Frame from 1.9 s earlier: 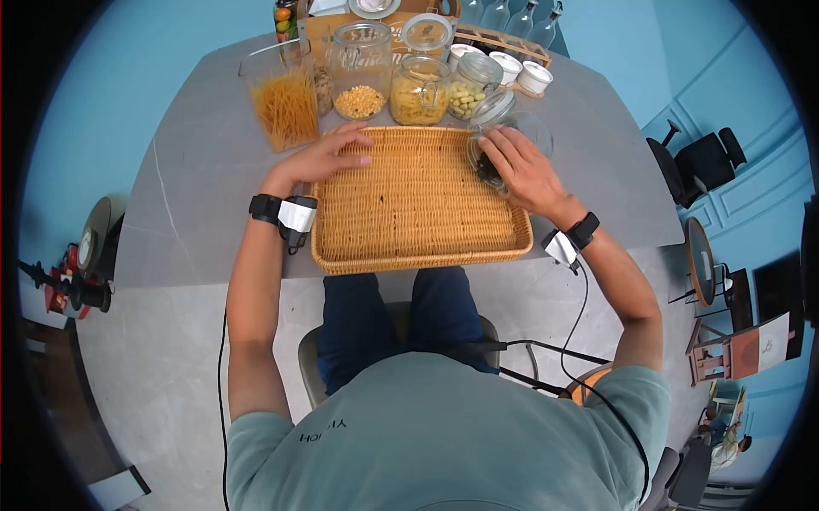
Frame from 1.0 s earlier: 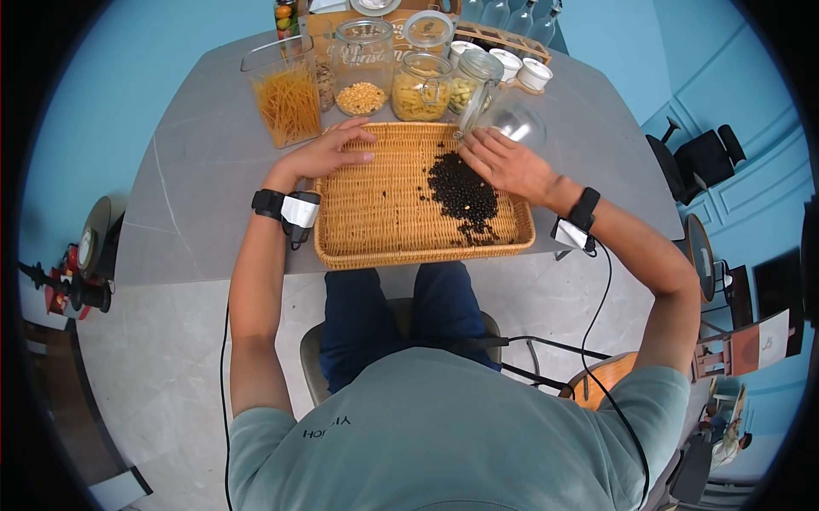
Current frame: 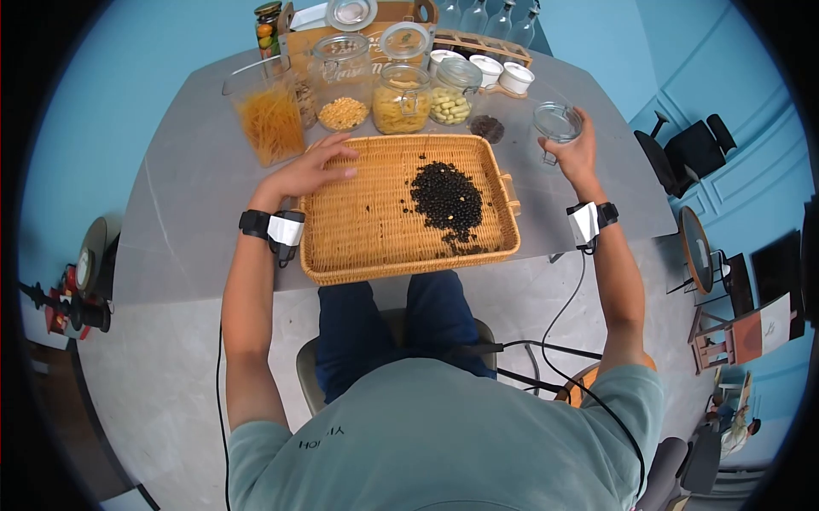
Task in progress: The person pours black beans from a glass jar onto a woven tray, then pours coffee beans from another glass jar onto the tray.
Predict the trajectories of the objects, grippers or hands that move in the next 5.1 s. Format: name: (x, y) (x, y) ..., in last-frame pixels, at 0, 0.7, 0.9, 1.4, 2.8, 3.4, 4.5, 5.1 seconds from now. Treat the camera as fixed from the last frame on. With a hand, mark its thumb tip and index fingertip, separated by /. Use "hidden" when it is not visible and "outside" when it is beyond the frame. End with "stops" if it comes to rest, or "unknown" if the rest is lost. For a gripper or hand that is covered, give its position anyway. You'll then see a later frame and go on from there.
small clip-top glass jar: (554, 130) (550, 146) (545, 145) (543, 143) (551, 139) stops
clear lidless glass coffee bean jar: (489, 120) (489, 120) (489, 120) (489, 120) (503, 93) (491, 115) (431, 156) (431, 132)
right hand: (541, 138)/(574, 108) (541, 139)/(572, 126) (537, 139)/(569, 124) (537, 141)/(571, 126) (487, 90)/(528, 81) (485, 135)/(509, 84) (450, 169)/(419, 135) (432, 161)/(399, 143)

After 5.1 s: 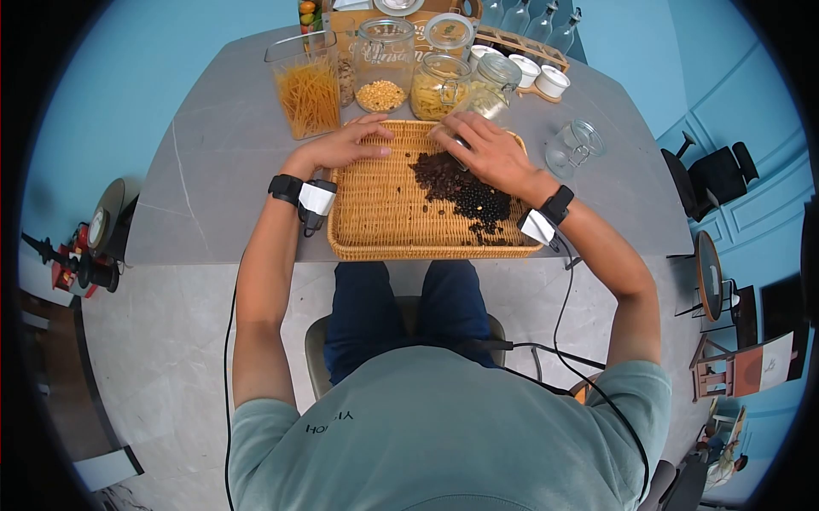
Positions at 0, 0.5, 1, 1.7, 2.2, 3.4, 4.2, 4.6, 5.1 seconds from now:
clear lidless glass coffee bean jar: (471, 121) (531, 93) (547, 87) (534, 114) (533, 115) hidden hidden (528, 118) (528, 118)
right hand: (468, 150)/(439, 127) (518, 117)/(534, 66) (535, 89)/(579, 73) (524, 105)/(560, 98) (525, 104)/(562, 99) (504, 103)/(512, 82) (518, 89)/(514, 77) (509, 82)/(513, 78) (498, 90)/(515, 78)

